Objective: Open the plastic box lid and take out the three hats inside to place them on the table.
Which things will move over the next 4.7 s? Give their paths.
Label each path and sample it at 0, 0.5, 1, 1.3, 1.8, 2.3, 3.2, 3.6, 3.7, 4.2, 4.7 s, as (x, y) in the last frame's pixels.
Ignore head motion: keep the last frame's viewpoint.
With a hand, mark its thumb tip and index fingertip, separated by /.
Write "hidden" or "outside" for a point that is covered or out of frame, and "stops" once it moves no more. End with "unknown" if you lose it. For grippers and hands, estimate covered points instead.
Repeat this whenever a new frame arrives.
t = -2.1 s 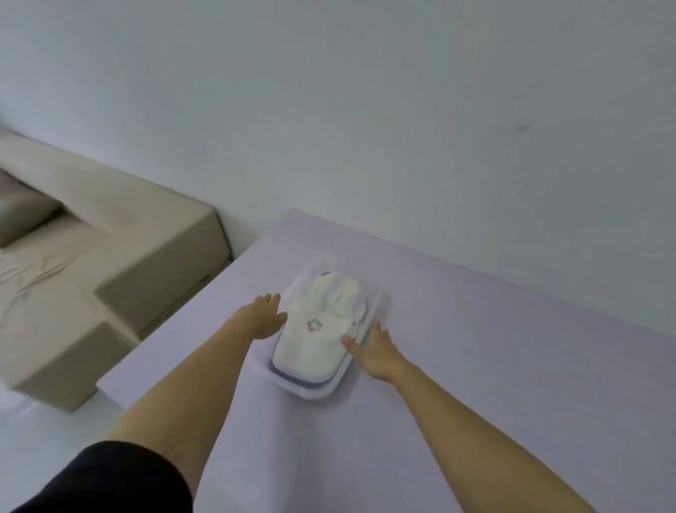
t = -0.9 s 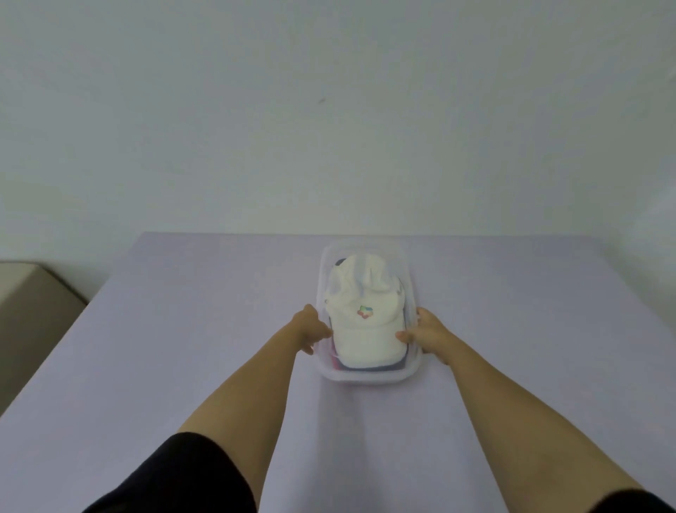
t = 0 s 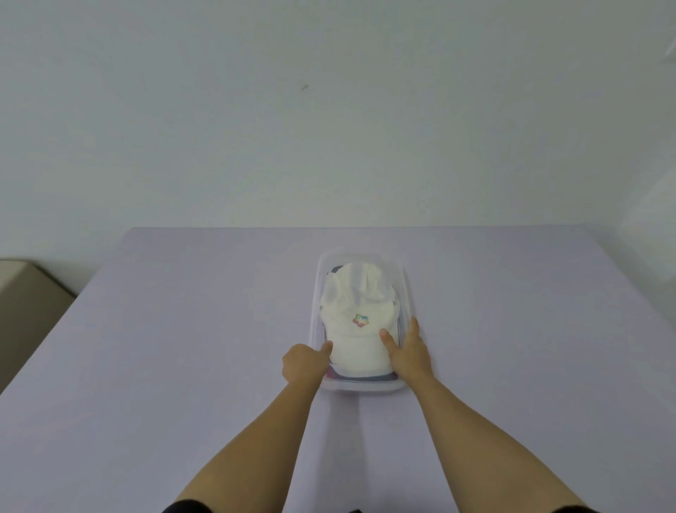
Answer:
clear plastic lid: (361, 318) (361, 318) (362, 318) (361, 316) (307, 287) (263, 320) (269, 322) stops
white cap with colorful logo: (360, 318) (360, 318) (360, 318) (360, 318) (360, 318) (360, 318) (360, 318) (356, 316) (356, 315) (369, 283) (452, 288)
left hand: (328, 343)/(316, 365) (329, 344)/(313, 366) (329, 340)/(313, 362) (328, 340)/(309, 364) (252, 312)/(247, 302) (222, 343)/(220, 341) (272, 326)/(254, 309) (320, 318)/(306, 301) stops
right hand: (382, 329)/(413, 317) (384, 328)/(414, 317) (385, 327)/(413, 317) (385, 327)/(412, 317) (398, 332)/(410, 317) (394, 348)/(410, 316) (395, 350)/(397, 309) (381, 376)/(357, 316) (382, 379)/(358, 316) (410, 325)/(397, 288) (489, 353)/(461, 310)

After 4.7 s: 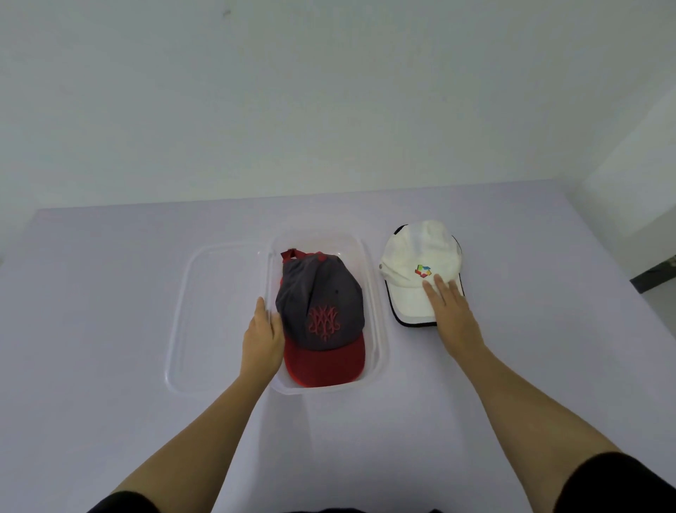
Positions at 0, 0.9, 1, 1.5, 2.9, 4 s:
white cap with colorful logo: (421, 272) (418, 256) stops
gray cap with maroon brim: (321, 317) (316, 314) (317, 313) (349, 273) (426, 319) (426, 319)
red cap with black patch: hidden hidden hidden (318, 325) (316, 303) (568, 259)
left hand: (275, 313)/(259, 298) (280, 313)/(259, 297) (280, 313)/(258, 297) (279, 311)/(259, 297) (281, 310)/(261, 299) (529, 242)/(529, 260)
right hand: (459, 331)/(431, 287) (343, 376)/(311, 307) (345, 371)/(312, 306) (397, 330)/(385, 289) (342, 350)/(320, 304) (554, 316)/(591, 279)

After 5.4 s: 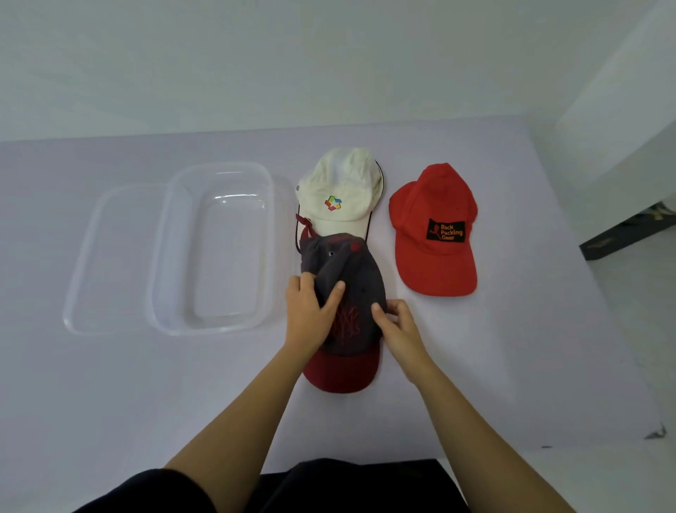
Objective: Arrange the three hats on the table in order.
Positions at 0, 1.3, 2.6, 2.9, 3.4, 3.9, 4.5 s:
gray cap with maroon brim: (342, 312) (343, 314) (333, 293) (340, 296) (339, 296) (341, 297) (342, 286)
left hand: (338, 283)/(321, 287) (336, 373)/(323, 329) (330, 364)/(320, 324) (319, 365)/(324, 318) (332, 342)/(316, 301) (330, 345)/(315, 302) (323, 332)/(302, 289)
right hand: (373, 305)/(375, 304) (372, 380)/(384, 324) (361, 334)/(363, 316) (373, 341)/(383, 308) (351, 344)/(354, 294) (353, 345)/(377, 298) (367, 337)/(390, 290)

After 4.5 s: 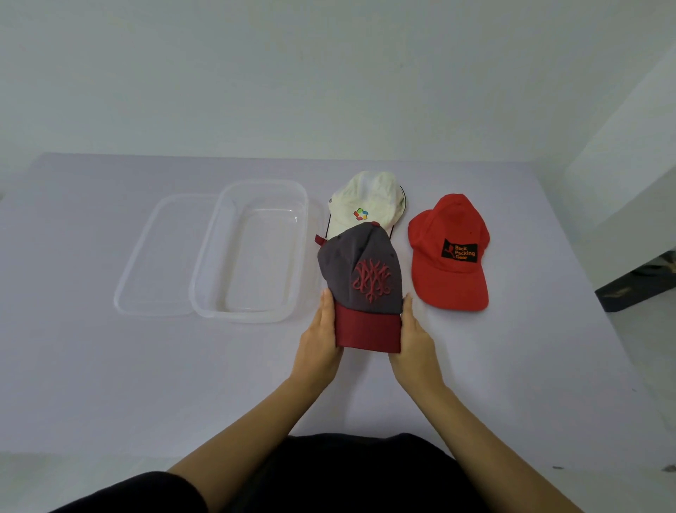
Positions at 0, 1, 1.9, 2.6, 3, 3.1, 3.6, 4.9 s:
gray cap with maroon brim: (364, 285) (354, 287) (359, 273) (370, 281) (350, 299) (348, 299) (362, 319) (361, 324)
left hand: (346, 322)/(331, 282) (347, 333)/(345, 286) (346, 315)/(329, 275) (314, 303)/(305, 254) (339, 228)/(353, 250) (340, 227)/(351, 250) (364, 250)/(370, 265) (443, 315)/(456, 266)
right hand: (385, 332)/(408, 290) (366, 328)/(377, 281) (379, 324)/(378, 277) (398, 334)/(383, 294) (382, 353)/(361, 316) (387, 353)/(361, 313) (379, 282)/(369, 284) (463, 319)/(480, 288)

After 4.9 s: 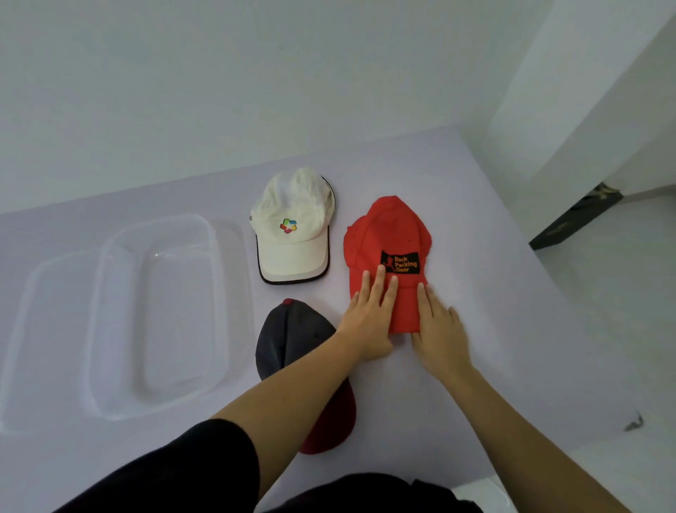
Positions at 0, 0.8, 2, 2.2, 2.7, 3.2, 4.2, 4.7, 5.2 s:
red cap with black patch: (390, 262) (382, 245) (365, 262) (366, 275) (364, 254) (365, 261) (373, 267) (378, 254) (386, 283)
left hand: (390, 332)/(392, 274) (364, 291)/(357, 249) (360, 319)/(331, 270) (355, 320)/(339, 273) (354, 326)/(329, 273) (318, 314)/(306, 259) (322, 318)/(320, 272) (364, 334)/(349, 279) (335, 326)/(313, 258)
right hand: (412, 327)/(423, 288) (410, 291)/(415, 251) (391, 324)/(405, 273) (380, 327)/(408, 274) (394, 299)/(403, 259) (419, 314)/(415, 268) (417, 323)/(431, 270) (406, 316)/(420, 274) (429, 331)/(422, 296)

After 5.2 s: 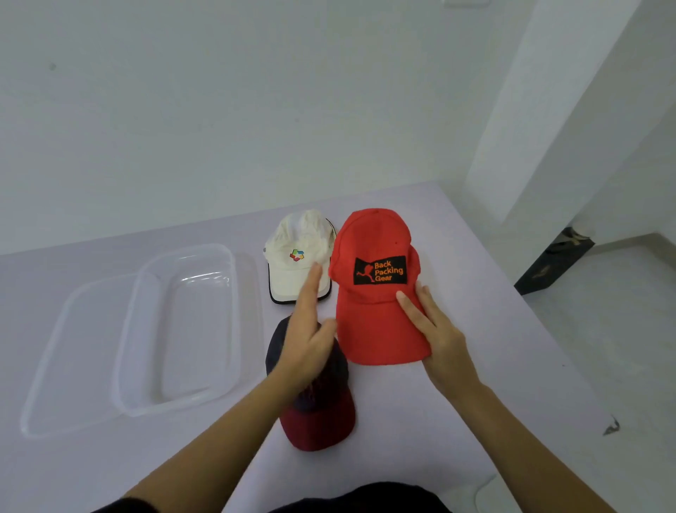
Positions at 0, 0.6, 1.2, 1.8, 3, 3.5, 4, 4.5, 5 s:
white cap with colorful logo: (298, 255) (298, 255) (298, 255) (298, 255) (279, 235) (276, 231) (274, 225) (280, 231) (289, 212)
red cap with black patch: (377, 285) (368, 319) (403, 330) (389, 341) stops
left hand: (337, 316)/(321, 261) (364, 258)/(371, 271) (385, 281)/(379, 285) (322, 241)/(318, 236) (263, 272)/(253, 244) (262, 266)/(253, 252) (246, 278)/(249, 250) (259, 275)/(258, 243) (265, 244)/(252, 206)
right hand: (413, 324)/(403, 285) (429, 324)/(428, 282) (404, 280)/(414, 295) (354, 245)/(346, 238) (312, 258)/(309, 231) (305, 257)/(305, 235) (307, 252)/(305, 218) (305, 265)/(295, 264) (317, 260)/(301, 210)

